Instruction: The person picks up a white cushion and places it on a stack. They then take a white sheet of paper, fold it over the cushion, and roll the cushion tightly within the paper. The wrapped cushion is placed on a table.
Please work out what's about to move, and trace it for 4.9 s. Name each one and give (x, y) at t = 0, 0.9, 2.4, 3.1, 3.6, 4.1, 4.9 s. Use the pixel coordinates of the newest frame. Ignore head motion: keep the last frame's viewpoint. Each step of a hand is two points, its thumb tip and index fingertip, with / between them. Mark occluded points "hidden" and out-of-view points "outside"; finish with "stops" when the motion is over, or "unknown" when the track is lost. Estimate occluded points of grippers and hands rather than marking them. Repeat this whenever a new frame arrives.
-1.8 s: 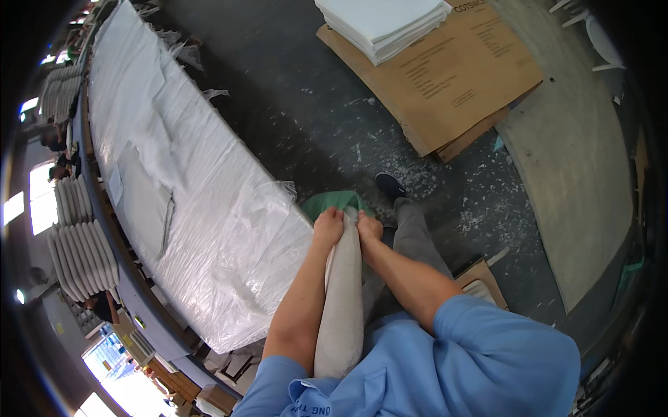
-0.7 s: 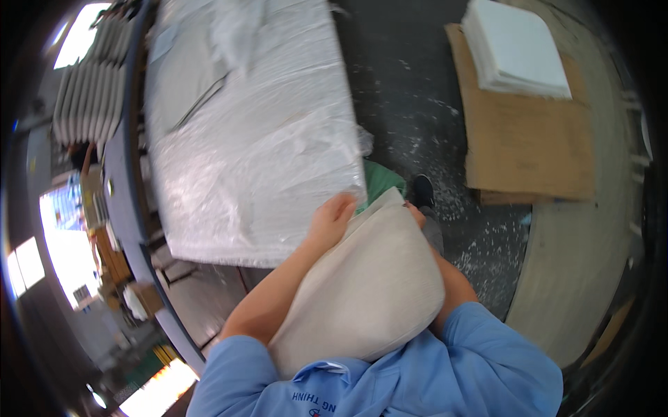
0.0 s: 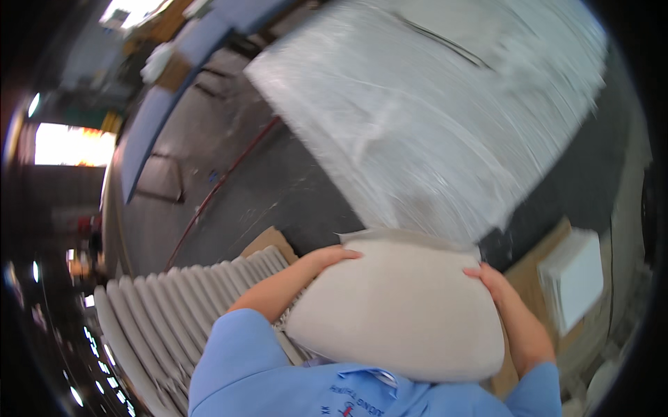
beige fabric-covered cushion: (399, 308) (399, 305) outside (132, 395) stops
left hand: (363, 254)/(365, 253) (313, 347)/(320, 327) outside outside outside outside outside
right hand: (462, 269)/(464, 261) (423, 245)/(411, 246) (89, 404)/(84, 395) (130, 395)/(133, 389) (128, 394)/(130, 384) (137, 400)/(139, 389) (123, 386)/(127, 379)

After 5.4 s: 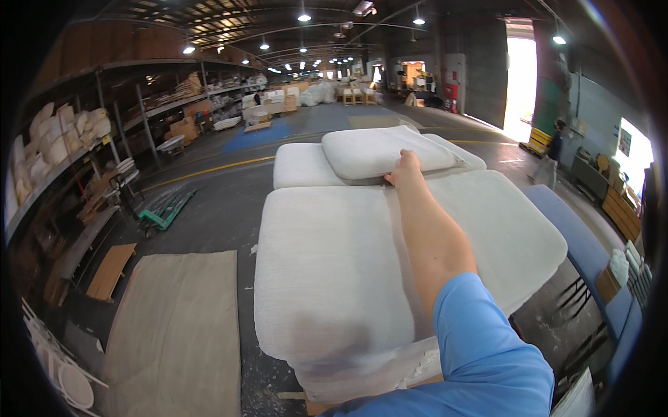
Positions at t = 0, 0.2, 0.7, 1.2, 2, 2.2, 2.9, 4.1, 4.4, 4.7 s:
beige fabric-covered cushion: (384, 152) (396, 150) (401, 159) hidden hidden hidden hidden hidden hidden hidden
left hand: (312, 323)/(308, 311) (328, 326)/(325, 313) (352, 394)/(358, 386) outside outside outside unknown
right hand: (402, 148)/(402, 156) (442, 129)/(441, 139) outside/(548, 416) outside unknown

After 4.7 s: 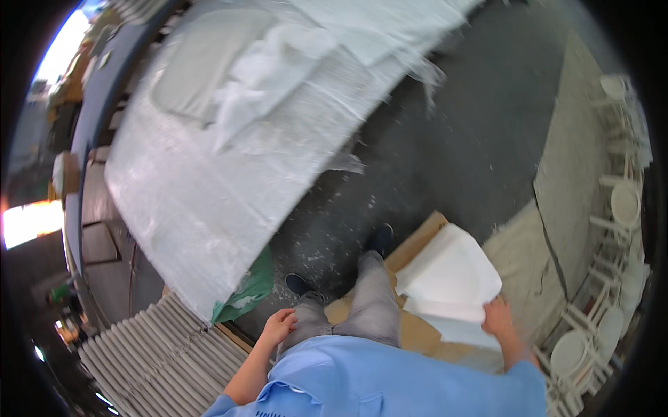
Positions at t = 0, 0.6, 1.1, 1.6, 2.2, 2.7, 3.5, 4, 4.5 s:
white foam seat pad: (457, 321) (311, 375) (196, 285) (193, 254) stops
larger piece of white fiber batting: (232, 125) (232, 125) (232, 125) (232, 125) (231, 115) (196, 174) (186, 264) (190, 264) (194, 251)
small piece of white fiber batting: hidden hidden hidden hidden hidden hidden (222, 163) (194, 164) (180, 204)
left hand: (296, 314)/(296, 310) (272, 360)/(267, 346) (193, 339)/(186, 322) (210, 310)/(200, 297) (221, 277)/(223, 269) (208, 206)/(228, 198) (196, 275)/(202, 268) (192, 290)/(184, 270) (182, 223)/(189, 215)
right hand: (483, 318)/(484, 306) (384, 416)/(377, 406) (108, 366)/(84, 363) (240, 303)/(237, 286) (245, 122)/(256, 121) (210, 194)/(212, 197) (239, 160)/(245, 143) (191, 164)/(195, 165) (175, 195)/(178, 199)

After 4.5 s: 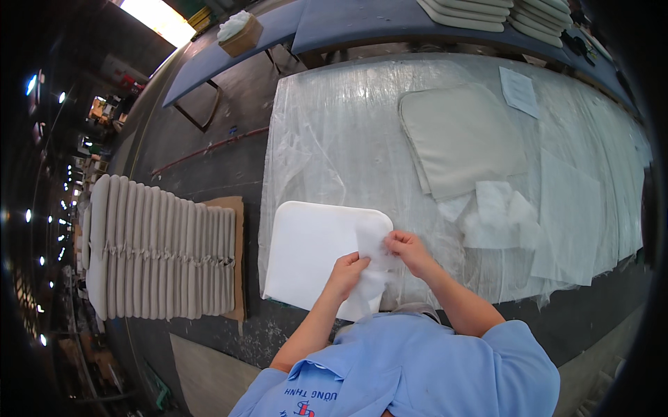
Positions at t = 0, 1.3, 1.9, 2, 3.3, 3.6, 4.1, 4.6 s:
larger piece of white fiber batting: (362, 292) (357, 305) (350, 309) (352, 307) (286, 305) (280, 303) (260, 298) (248, 303)
small piece of white fiber batting: (373, 240) (363, 251) (357, 263) (363, 265) (336, 281) (336, 287) (400, 261) (376, 222)
left hand: (368, 260)/(373, 255) (358, 282)/(363, 275) (354, 272)/(357, 276) (356, 276)/(359, 281) (328, 282)/(330, 281) (325, 279)/(326, 279) (291, 285)/(293, 282) (269, 293)/(271, 289)
right hand: (385, 240)/(383, 244) (367, 254)/(356, 258) (361, 260)/(355, 258) (365, 255)/(360, 254) (333, 285)/(339, 278) (335, 282)/(340, 279) (404, 246)/(408, 246) (359, 228)/(363, 219)

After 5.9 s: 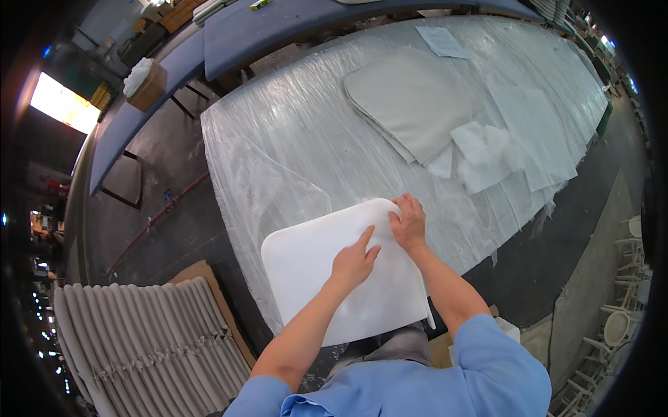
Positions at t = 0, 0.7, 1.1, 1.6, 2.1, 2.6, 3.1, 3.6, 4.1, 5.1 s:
larger piece of white fiber batting: (360, 287) (351, 292) (345, 285) (346, 289) (344, 291) (349, 299) (352, 295) (346, 295) (352, 287) (348, 304)
small piece of white fiber batting: (395, 212) (379, 220) stops
left hand: (374, 250)/(369, 235) (334, 269)/(332, 252) (334, 297)/(324, 254) (337, 296)/(330, 263) (329, 290)/(330, 278) (340, 286)/(338, 291) (342, 283)/(344, 290) (333, 290)/(336, 289) (338, 292)/(340, 294) (343, 308)/(338, 306)
right hand: (388, 213)/(391, 200) (372, 247)/(369, 249) (372, 264)/(368, 270) (353, 260)/(355, 249) (345, 261)/(351, 259) (342, 282)/(337, 266) (348, 270)/(351, 265) (352, 284)/(351, 279) (367, 254)/(360, 247) (350, 290)/(352, 288)

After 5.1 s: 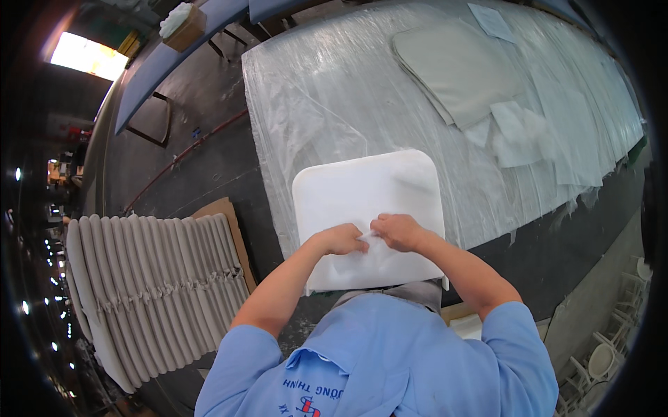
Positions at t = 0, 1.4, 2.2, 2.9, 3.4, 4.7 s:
larger piece of white fiber batting: (371, 248) (346, 235) (315, 187) (318, 184) (312, 185) (310, 187)
left hand: (366, 251)/(360, 250) (332, 217)/(339, 216) (311, 190)/(304, 181) (324, 179)/(313, 165) (291, 172)/(305, 172) (277, 184)/(292, 182)
right hand: (375, 234)/(377, 233) (357, 246)/(356, 234) (336, 195)/(344, 190) (341, 194)/(343, 192) (322, 185)/(319, 188) (326, 185)/(321, 185)

